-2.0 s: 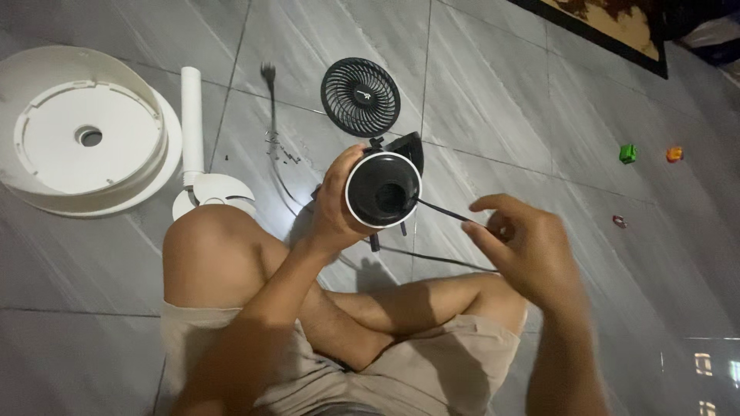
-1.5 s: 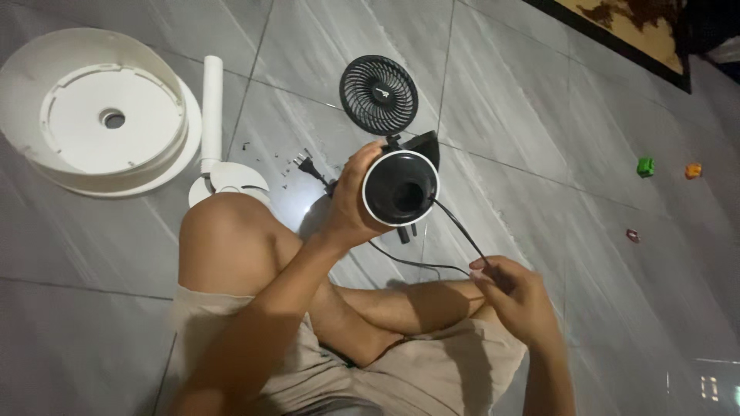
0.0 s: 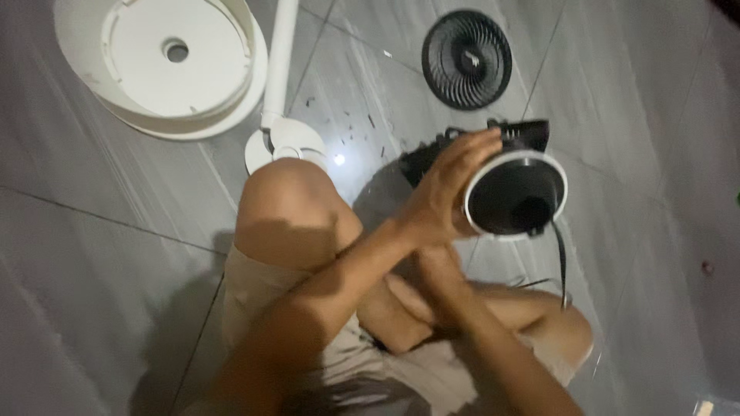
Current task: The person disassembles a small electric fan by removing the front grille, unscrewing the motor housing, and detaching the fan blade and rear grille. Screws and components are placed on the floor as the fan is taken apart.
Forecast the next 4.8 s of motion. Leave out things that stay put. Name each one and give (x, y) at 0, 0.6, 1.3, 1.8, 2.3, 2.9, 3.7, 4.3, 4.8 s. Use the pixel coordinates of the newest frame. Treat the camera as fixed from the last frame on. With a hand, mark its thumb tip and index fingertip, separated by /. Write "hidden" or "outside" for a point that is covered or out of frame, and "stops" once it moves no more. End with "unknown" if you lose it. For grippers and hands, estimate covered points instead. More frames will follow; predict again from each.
fan motor housing with black rear grille: (495, 171) (505, 159) (542, 184) (535, 165) (535, 162) (531, 156) (526, 154) (535, 153) (547, 176)
black conical housing cap: (517, 199) (509, 160) (566, 229) (564, 211) (565, 209) (563, 204) (560, 200) (553, 189) (555, 200)
black power cord with plug: (563, 272) (552, 253) (560, 280) (561, 259) (563, 256) (556, 254) hidden hidden (555, 267)
bunch of small screws: (356, 129) (356, 129) (356, 129) (364, 128) (353, 133) (362, 134) (324, 107) (336, 114) (336, 114)
left hand: (503, 231)/(496, 144) (513, 203)/(491, 117) (550, 250)/(546, 171) (547, 230)/(536, 157) (550, 233)/(535, 154) (549, 229)/(531, 151) (547, 227)/(530, 147) (538, 218)/(526, 133) (551, 232)/(541, 150)
right hand: (424, 229)/(421, 220) (391, 234)/(386, 226) (372, 183)/(392, 162) (373, 146)/(407, 130) (363, 134)/(388, 115) (336, 205)/(359, 165) (328, 107)/(351, 79) (347, 144)/(358, 113) (541, 271)/(588, 252)

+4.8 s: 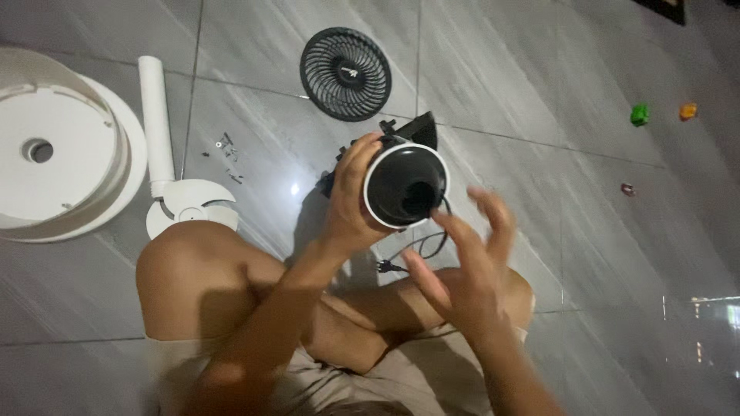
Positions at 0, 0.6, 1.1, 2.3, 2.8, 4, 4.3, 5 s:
fan motor housing with black rear grille: (393, 168) (398, 195) (373, 186) (399, 181) (399, 182) (394, 182) (391, 181) (406, 179)
black conical housing cap: (407, 187) (425, 215) (429, 198) (469, 204) (454, 216) (461, 206) (459, 203) (446, 233)
black power cord with plug: (425, 248) (411, 274) (412, 263) (417, 256) (399, 253) (398, 276) (395, 280) (440, 263)
small black plastic piece: hidden hidden hidden hidden hidden hidden (408, 223) (234, 191)
left hand: (419, 215)/(373, 147) (425, 245)/(397, 171) (415, 219)/(375, 166) (421, 213)/(377, 156) (420, 212)/(376, 156) (422, 223)/(379, 160) (416, 219)/(378, 160) (420, 213)/(390, 161)
right hand: (417, 256)/(444, 226) (416, 251)/(434, 241) (426, 239)/(445, 225) (477, 212)/(461, 192) (489, 224)/(474, 209) (403, 231)/(404, 221) (425, 221)/(413, 212) (241, 194)/(241, 188)

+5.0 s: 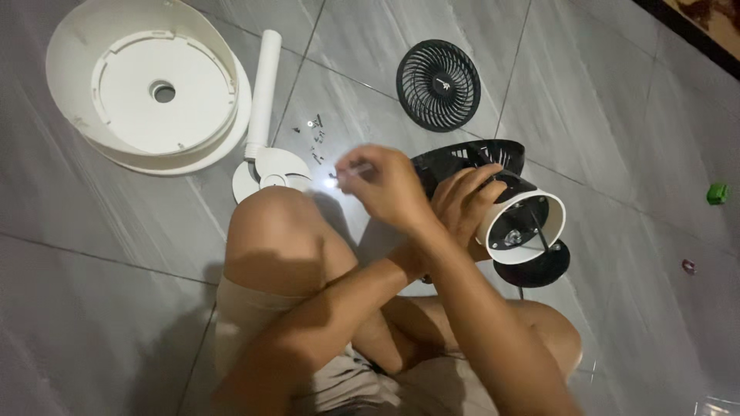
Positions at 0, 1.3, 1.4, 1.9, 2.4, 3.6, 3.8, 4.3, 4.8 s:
fan motor housing with black rear grille: (506, 206) (502, 211) (504, 198) (516, 221) (512, 219) stops
black conical housing cap: (535, 267) (537, 267) (561, 257) (517, 266) (513, 296) (512, 292) (509, 292) (509, 292) (462, 275)
black power cord with plug: (521, 294) (548, 289) (561, 294) (509, 306) (494, 285) (485, 278) stops
small black plastic piece: (335, 176) (330, 158) stops
left hand: (508, 241)/(498, 185) (502, 228)/(494, 183) (500, 231)/(491, 181) (512, 254)/(517, 194) (510, 257)/(519, 193) (509, 255)/(512, 185) (507, 254)/(513, 184) (506, 254)/(514, 185) (504, 247)/(510, 184)
right hand: (343, 179)/(343, 174) (381, 197)/(380, 166) (480, 236)/(485, 214) (531, 274)/(541, 252) (551, 285)/(507, 273) (541, 294)/(535, 267) (543, 299)/(533, 271) (558, 298)/(535, 274) (514, 267)/(505, 260)

